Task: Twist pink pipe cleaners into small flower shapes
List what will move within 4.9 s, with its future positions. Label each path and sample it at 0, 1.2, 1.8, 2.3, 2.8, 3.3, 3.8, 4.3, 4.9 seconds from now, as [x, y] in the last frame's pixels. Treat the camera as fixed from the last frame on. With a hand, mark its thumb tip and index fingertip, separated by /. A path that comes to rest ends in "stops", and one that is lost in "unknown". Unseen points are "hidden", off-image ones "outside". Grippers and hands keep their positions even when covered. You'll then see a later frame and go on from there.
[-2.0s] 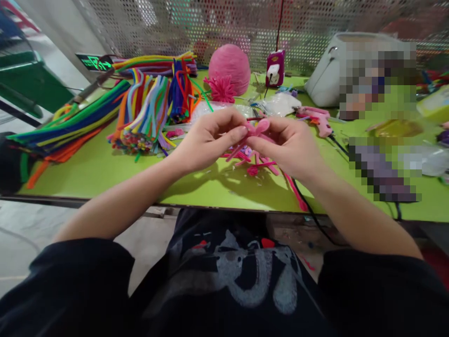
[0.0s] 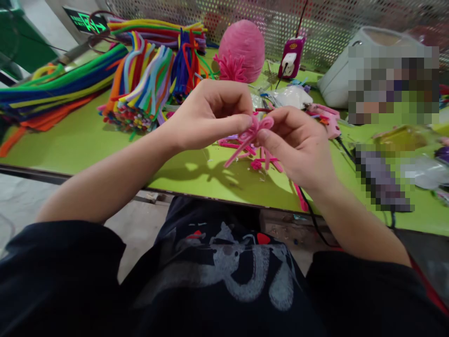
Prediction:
pink pipe cleaner flower: [255, 131] [261, 139] [261, 138] [261, 116] [265, 118] [260, 130] [261, 132] [261, 139] [263, 126]
left hand: [263, 125]/[242, 129] [270, 155]/[252, 145] [272, 153]/[253, 151] [273, 117]/[255, 131] [266, 116]/[249, 133] [250, 129]/[251, 121] [242, 126]/[255, 122] [247, 126]/[248, 124] [272, 128]/[246, 141]
right hand: [252, 131]/[259, 130] [254, 146]/[260, 140] [259, 138]/[267, 138] [253, 130]/[271, 123] [263, 117]/[276, 113] [252, 126]/[259, 128] [255, 127]/[260, 137] [257, 126]/[262, 133] [263, 137]/[263, 134]

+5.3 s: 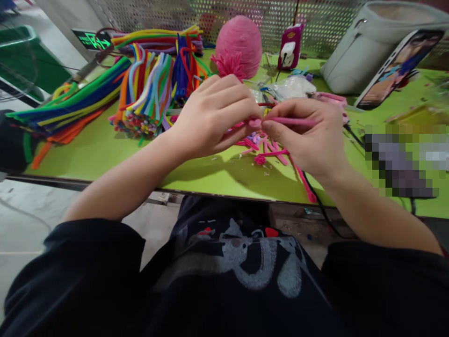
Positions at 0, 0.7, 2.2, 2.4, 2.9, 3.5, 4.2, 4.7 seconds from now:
left hand: [255, 128]/[255, 121] [264, 135]/[255, 122] [266, 113]/[239, 136] [262, 117]/[247, 124] [269, 120]/[239, 137] [266, 124]/[245, 140] [251, 126]/[249, 126] [255, 149]/[262, 133]
right hand: [256, 120]/[262, 121] [262, 119]/[268, 120] [270, 125]/[269, 125] [273, 123]/[270, 124] [272, 128]/[266, 128] [274, 123]/[274, 123] [269, 119]/[274, 121] [274, 127]/[276, 127]

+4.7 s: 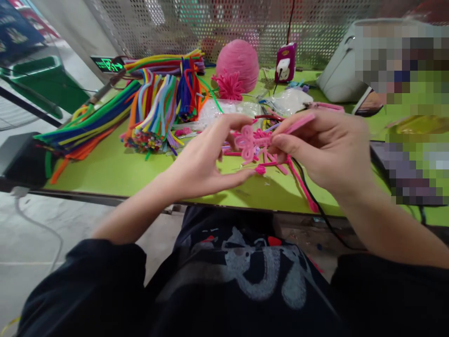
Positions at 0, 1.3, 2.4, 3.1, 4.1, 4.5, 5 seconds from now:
pink pipe cleaner flower: [255, 141] [248, 164] [242, 164] [237, 165] [236, 172] [255, 159] [259, 157]
left hand: [252, 161]/[259, 146] [243, 156]/[238, 159] [237, 162]/[232, 154] [234, 156]/[231, 155] [237, 156]/[226, 153] [248, 170]/[253, 158] [246, 166]/[259, 153]
right hand: [269, 142]/[271, 142] [262, 164]/[256, 167] [261, 164]/[253, 167] [262, 163]/[249, 165] [257, 167]/[251, 165] [258, 163]/[258, 151] [263, 154]/[266, 161]

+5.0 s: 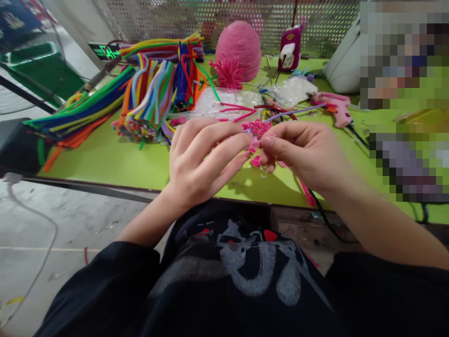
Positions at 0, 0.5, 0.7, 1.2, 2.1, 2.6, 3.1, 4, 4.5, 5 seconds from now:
pink pipe cleaner flower: [253, 146] [234, 148] [235, 157] [237, 144] [238, 143] [236, 151] [238, 137] [271, 111] [271, 122] [273, 119]
left hand: [240, 157]/[253, 142] [232, 141]/[221, 165] [238, 145]/[211, 173] [226, 144]/[222, 152] [223, 148]/[236, 143] [244, 145]/[209, 166] [239, 125]/[215, 150] [274, 118]/[250, 133] [276, 121]/[254, 131] [278, 115]/[252, 131]
right hand: [255, 141]/[261, 151] [259, 148]/[261, 150] [263, 158]/[261, 162] [261, 136]/[263, 141] [269, 131]/[273, 143] [269, 148]/[273, 146] [273, 139]/[274, 131] [276, 122]/[281, 133] [270, 121]/[274, 129] [265, 124]/[267, 131]

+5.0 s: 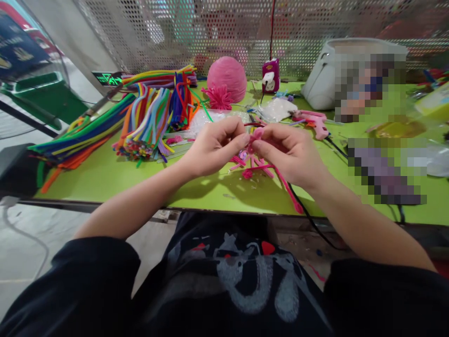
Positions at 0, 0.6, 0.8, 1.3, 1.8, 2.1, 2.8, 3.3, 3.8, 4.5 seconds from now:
pink pipe cleaner flower: [254, 139] [257, 138] [255, 140] [250, 166] [249, 174] [247, 162] [253, 156] [256, 132] [255, 134] [265, 142]
left hand: [257, 136]/[238, 149] [260, 138]/[242, 144] [255, 134]/[239, 144] [257, 161]/[244, 162] [252, 163]/[246, 165] [258, 155]/[239, 158] [264, 146]/[241, 156] [262, 138]/[243, 149] [253, 135]/[243, 140] [268, 144]/[240, 150]
right hand: [247, 143]/[251, 148] [247, 143]/[257, 151] [245, 147]/[261, 156] [240, 171]/[249, 175] [239, 177]/[249, 183] [240, 169]/[248, 169] [240, 165]/[259, 168] [249, 133]/[257, 139] [245, 146]/[252, 142] [255, 143]/[260, 152]

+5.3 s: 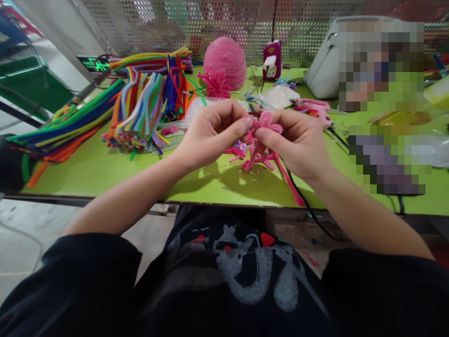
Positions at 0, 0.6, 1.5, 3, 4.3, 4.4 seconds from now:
pink pipe cleaner flower: [263, 127] [261, 122] [253, 146] [258, 170] [256, 148] [254, 147]
left hand: [266, 120]/[243, 130] [257, 121]/[238, 131] [260, 143]/[251, 143] [254, 165]/[254, 170] [264, 142]/[249, 144] [264, 142]/[244, 146]
right hand: [250, 129]/[261, 136] [262, 117]/[262, 135] [249, 157]/[265, 162] [252, 171]/[261, 178] [254, 152]/[258, 155] [249, 152]/[257, 152]

